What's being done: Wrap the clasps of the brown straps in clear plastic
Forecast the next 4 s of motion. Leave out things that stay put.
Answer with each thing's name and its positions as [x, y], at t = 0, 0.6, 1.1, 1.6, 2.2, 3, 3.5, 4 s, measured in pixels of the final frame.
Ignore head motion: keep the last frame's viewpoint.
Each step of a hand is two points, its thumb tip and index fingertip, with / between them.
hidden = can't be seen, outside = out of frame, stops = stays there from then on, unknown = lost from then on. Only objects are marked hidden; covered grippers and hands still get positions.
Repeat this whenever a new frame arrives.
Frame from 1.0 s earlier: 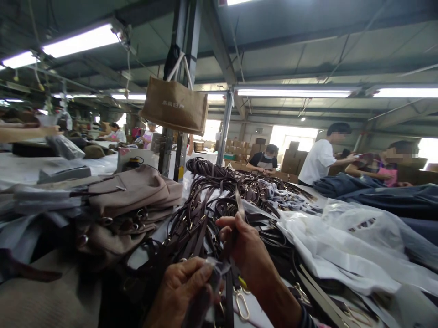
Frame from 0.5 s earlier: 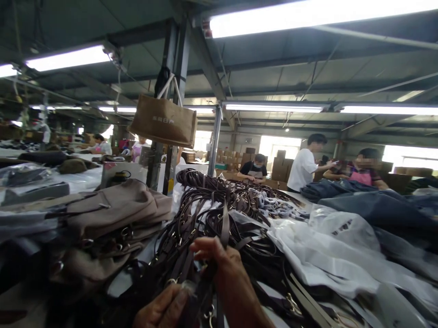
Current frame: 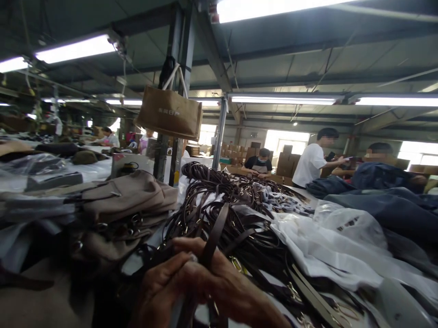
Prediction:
brown strap with gold clasps: [205, 257] [224, 188] [222, 165] [248, 151] [254, 168] [246, 216] [233, 220] [221, 248]
clear plastic sleeve: [186, 278] [209, 201] [207, 173] [232, 193] [248, 212] [247, 226] [243, 236] [234, 246]
left hand: [198, 262]/[199, 273] [216, 185]/[208, 206] [215, 163]/[202, 177] [253, 138]/[250, 148] [269, 145]/[260, 148] [237, 229]/[238, 245] [221, 235]/[215, 244] [198, 254]/[186, 274]
right hand: [197, 254]/[184, 236] [245, 161]/[231, 162] [247, 142]/[239, 155] [277, 87]/[265, 106] [250, 178]/[240, 186] [256, 202]/[249, 203] [239, 212]/[237, 217] [243, 246]/[244, 239]

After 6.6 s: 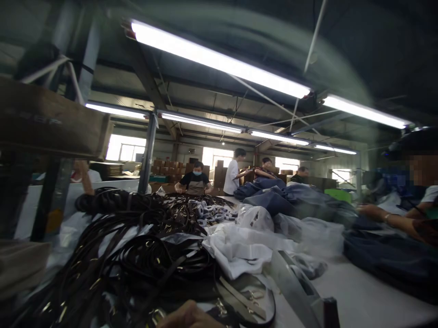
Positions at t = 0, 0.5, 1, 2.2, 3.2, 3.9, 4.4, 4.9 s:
brown strap with gold clasps: hidden outside [85, 285] [58, 287] [115, 254] [154, 225] [170, 299] outside
clear plastic sleeve: hidden [133, 318] [88, 283] [60, 278] [115, 250] [156, 219] [178, 300] outside
right hand: outside [141, 310]/[146, 312] [88, 302]/[78, 322] outside [100, 289]/[102, 289] [151, 283]/[139, 310] [207, 296]/[208, 298] outside

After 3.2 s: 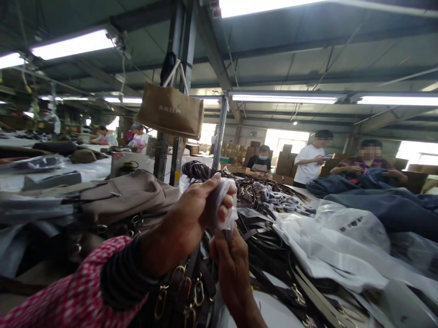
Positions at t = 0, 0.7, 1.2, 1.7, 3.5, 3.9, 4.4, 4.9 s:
brown strap with gold clasps: [224, 208] [248, 195] [258, 260] [293, 310] [266, 273] [274, 264] [274, 262] [269, 261]
clear plastic sleeve: [224, 205] [249, 190] [266, 264] [295, 315] [268, 272] [272, 261] [275, 259] [269, 256]
left hand: [221, 179]/[234, 191] [256, 207]/[254, 209] [264, 287]/[253, 274] outside [272, 269]/[265, 285] [272, 253]/[273, 256] [278, 256]/[277, 258] [272, 255]/[267, 267]
right hand: [217, 227]/[215, 228] [250, 240]/[241, 255] [299, 278]/[299, 281] [308, 322]/[291, 306] [326, 285]/[336, 298] [315, 307]/[318, 320] [289, 287]/[300, 305] [283, 295]/[283, 311]

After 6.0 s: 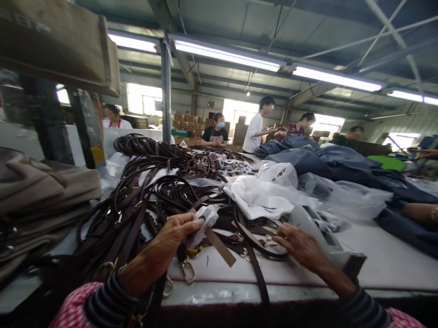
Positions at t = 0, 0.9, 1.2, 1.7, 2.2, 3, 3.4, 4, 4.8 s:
brown strap with gold clasps: [203, 226] [222, 237] [224, 245] [224, 244] [222, 249] [220, 247] [224, 244] [224, 245] [220, 229]
clear plastic sleeve: [205, 220] [224, 234] [225, 242] [224, 238] [222, 245] [221, 241] [226, 244] [228, 244] [224, 227]
left hand: [208, 221]/[206, 232] [221, 242]/[218, 247] [224, 262]/[226, 263] [216, 269]/[227, 263] [215, 270]/[223, 253] [226, 261]/[227, 261] [227, 249]/[221, 253] [228, 244]/[224, 246] [223, 237]/[221, 232]
right hand: [270, 235]/[276, 242] [234, 282]/[225, 264] [236, 267]/[229, 274] [230, 264]/[229, 269] [231, 265]/[226, 267] [232, 252]/[224, 258] [236, 254]/[233, 256] [237, 256]/[229, 246] [357, 247]/[361, 252]

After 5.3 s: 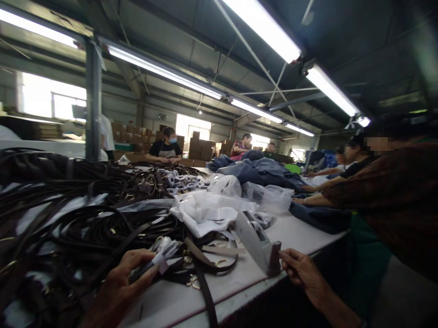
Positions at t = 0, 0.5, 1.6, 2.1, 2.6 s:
brown strap with gold clasps: [156, 260] [144, 259] [144, 260] [143, 270] [146, 267]
clear plastic sleeve: [163, 253] [152, 250] [152, 252] [150, 258] [152, 256]
left hand: [159, 262]/[159, 259] [149, 257]/[152, 256] [149, 261]/[151, 262] [146, 259]/[151, 266] [149, 261]/[153, 265]
right hand: [279, 250]/[285, 261] [236, 271]/[243, 285] [154, 258]/[166, 273] [150, 266]/[152, 273] [149, 268]/[146, 267]

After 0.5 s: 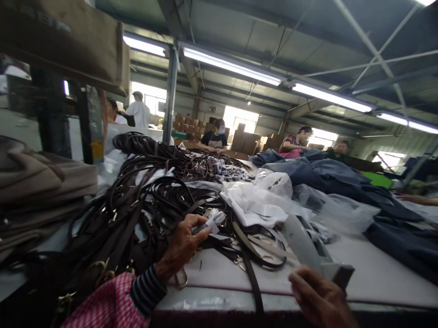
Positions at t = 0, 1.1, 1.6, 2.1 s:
right hand: [293, 275]/[297, 292] [215, 228]/[222, 244] [212, 233]/[211, 239] [211, 234]/[207, 233]

